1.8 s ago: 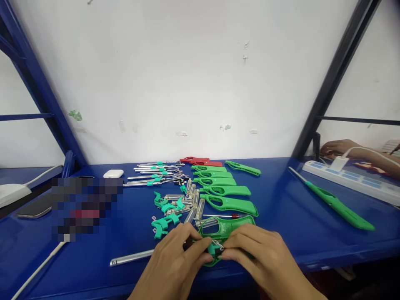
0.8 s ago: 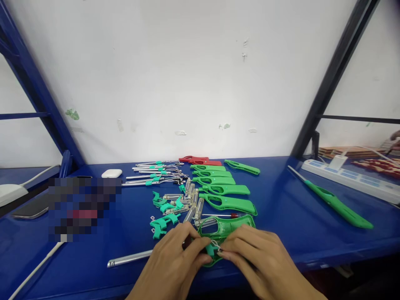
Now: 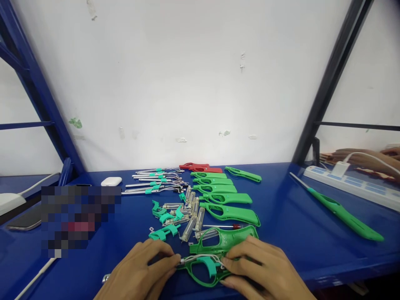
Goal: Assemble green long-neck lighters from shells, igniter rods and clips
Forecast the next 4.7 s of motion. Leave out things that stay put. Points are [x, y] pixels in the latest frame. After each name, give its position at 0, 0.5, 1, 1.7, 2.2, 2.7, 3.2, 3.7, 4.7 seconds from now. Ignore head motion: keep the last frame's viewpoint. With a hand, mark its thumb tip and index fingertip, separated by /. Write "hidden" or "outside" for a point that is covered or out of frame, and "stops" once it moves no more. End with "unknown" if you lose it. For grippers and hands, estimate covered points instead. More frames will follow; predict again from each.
green lighter shell, base half: [221, 272] [222, 272] [223, 276] [226, 275] [225, 278] stops
metal igniter rod with teal collar: [147, 268] [145, 269] [126, 277] [126, 275] stops
teal trigger: [210, 265] [210, 265] [211, 270] [210, 273] [210, 274] stops
left hand: [179, 265]/[187, 259] [177, 267]/[186, 266] [189, 262]/[202, 260] [187, 264]/[205, 258] [187, 270]/[207, 259] [188, 268]/[207, 260] [179, 267]/[204, 260] [180, 268]/[205, 262] [187, 269]/[196, 272]
right hand: [224, 279]/[222, 273] [228, 278]/[223, 274] [229, 277]/[224, 276] [232, 260]/[221, 258] [227, 273]/[219, 267] [226, 273]/[214, 269] [229, 267]/[218, 269] [229, 255]/[219, 265] [217, 252]/[211, 263]

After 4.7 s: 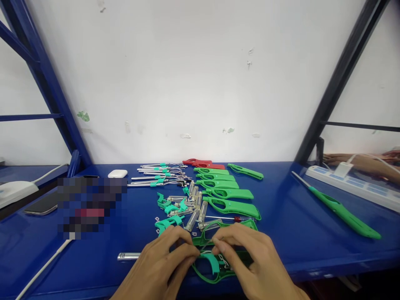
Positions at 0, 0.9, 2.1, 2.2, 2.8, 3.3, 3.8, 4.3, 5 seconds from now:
green lighter shell, cover half: [222, 228] [222, 228] [229, 238] [230, 238] [254, 232] [246, 234] [236, 236] stops
metal igniter rod with teal collar: [135, 256] [159, 258] stops
clear plastic fuel tank: [209, 225] [209, 225] [209, 225] [209, 225] [209, 225] [212, 226] [221, 194] [216, 188] [208, 201]
small metal clip: [194, 234] [194, 234] hidden hidden hidden hidden hidden hidden [191, 179]
left hand: [191, 254]/[199, 258] [177, 234]/[189, 233] [184, 226]/[192, 241] [185, 228]/[194, 243] [183, 226]/[192, 240] [186, 229]/[190, 241] [179, 225]/[187, 231] [188, 204]/[192, 208] [186, 186]/[190, 184]
right hand: [220, 240]/[214, 250] [222, 232]/[216, 241] [217, 230]/[219, 228] [220, 231]/[222, 229] [250, 216]/[240, 223] [212, 232]/[210, 227] [224, 194]/[223, 198] [217, 191]/[210, 176] [203, 208]/[209, 206]

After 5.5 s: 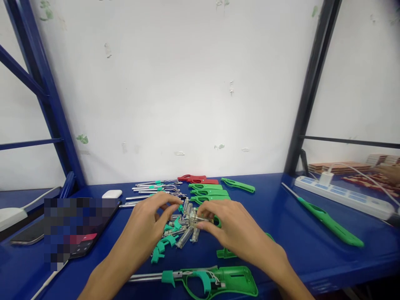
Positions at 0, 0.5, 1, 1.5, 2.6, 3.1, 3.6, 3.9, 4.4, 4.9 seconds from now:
clear plastic fuel tank: [200, 218] [200, 218] [200, 219] [200, 218] [202, 216] [198, 214] [197, 216] [197, 216] [234, 231] [228, 260]
small metal clip: [183, 203] [186, 209] [188, 213] [190, 214] [193, 215] [193, 213] [193, 216] [194, 215] [224, 228] [221, 264]
left hand: [179, 203]/[184, 208] [190, 207]/[186, 215] [194, 210]/[187, 218] [194, 208]/[189, 218] [194, 208]/[189, 224] [196, 209]/[186, 227] [203, 211]/[189, 228] [201, 209]/[190, 227] [204, 269]/[213, 258] [203, 260]/[213, 262]
right hand: [196, 226]/[197, 222] [194, 224]/[196, 220] [193, 226]/[195, 220] [195, 221]/[196, 219] [198, 217]/[195, 217] [198, 214]/[195, 217] [209, 215]/[201, 223] [204, 216]/[200, 221] [229, 234]/[225, 239] [228, 254]/[224, 268]

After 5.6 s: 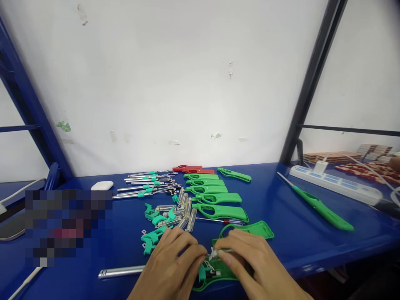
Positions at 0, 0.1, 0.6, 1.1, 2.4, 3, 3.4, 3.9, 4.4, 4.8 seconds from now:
clear plastic fuel tank: [221, 253] [221, 251] [219, 253] [219, 256] [222, 258] [223, 261] stops
left hand: [198, 253]/[208, 258] [198, 252]/[207, 258] [200, 251]/[206, 256] [199, 254]/[206, 261] [202, 279]/[204, 258] [199, 279]/[209, 255] [199, 282]/[208, 261] [200, 279]/[211, 264] [201, 276]/[210, 268] [201, 275]/[210, 265]
right hand: [220, 250]/[211, 257] [219, 250]/[210, 257] [217, 256]/[209, 252] [217, 256]/[209, 258] [218, 255]/[216, 261] [218, 260]/[215, 265] [223, 254]/[222, 267] [218, 258]/[220, 267] [219, 258]/[220, 270] [239, 243]/[221, 251]

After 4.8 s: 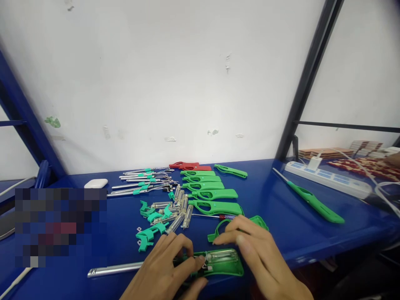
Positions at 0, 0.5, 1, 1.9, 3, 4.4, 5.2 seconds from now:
green lighter shell, cover half: [230, 227] [230, 227] [242, 229] [242, 231] [206, 250] [205, 265] [204, 265]
metal igniter rod with teal collar: [127, 268] [127, 267] [96, 274] [96, 274] [96, 274] [94, 273] [90, 273]
left hand: [196, 270]/[205, 261] [197, 271]/[205, 261] [185, 255]/[197, 245] [162, 236]/[173, 229] [137, 253]/[170, 243] [148, 268]/[167, 272] [135, 264]/[157, 269]
right hand: [234, 239]/[216, 247] [239, 231]/[220, 233] [252, 236]/[249, 227] [252, 238]/[247, 231] [219, 260]/[215, 237] [211, 274]/[214, 264] [217, 271]/[210, 255]

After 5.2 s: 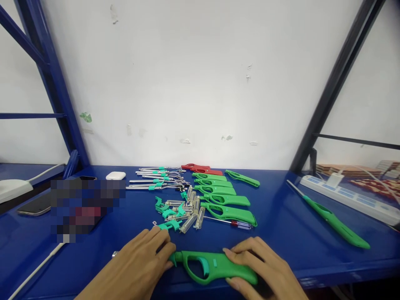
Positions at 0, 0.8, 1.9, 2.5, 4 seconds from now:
green lighter shell, base half: [219, 272] [222, 273] [220, 261] [218, 259] [216, 256]
green lighter shell, cover half: [219, 265] [223, 267] [220, 256] [218, 254] [216, 250]
metal igniter rod with teal collar: [116, 254] [138, 243] [124, 258] [122, 256] [118, 263]
teal trigger: [204, 265] [214, 264] hidden [203, 255] [204, 248]
left hand: [156, 252]/[174, 261] [159, 263]/[196, 246] [186, 257]/[191, 256] [182, 255]/[195, 242] [165, 247]/[194, 225]

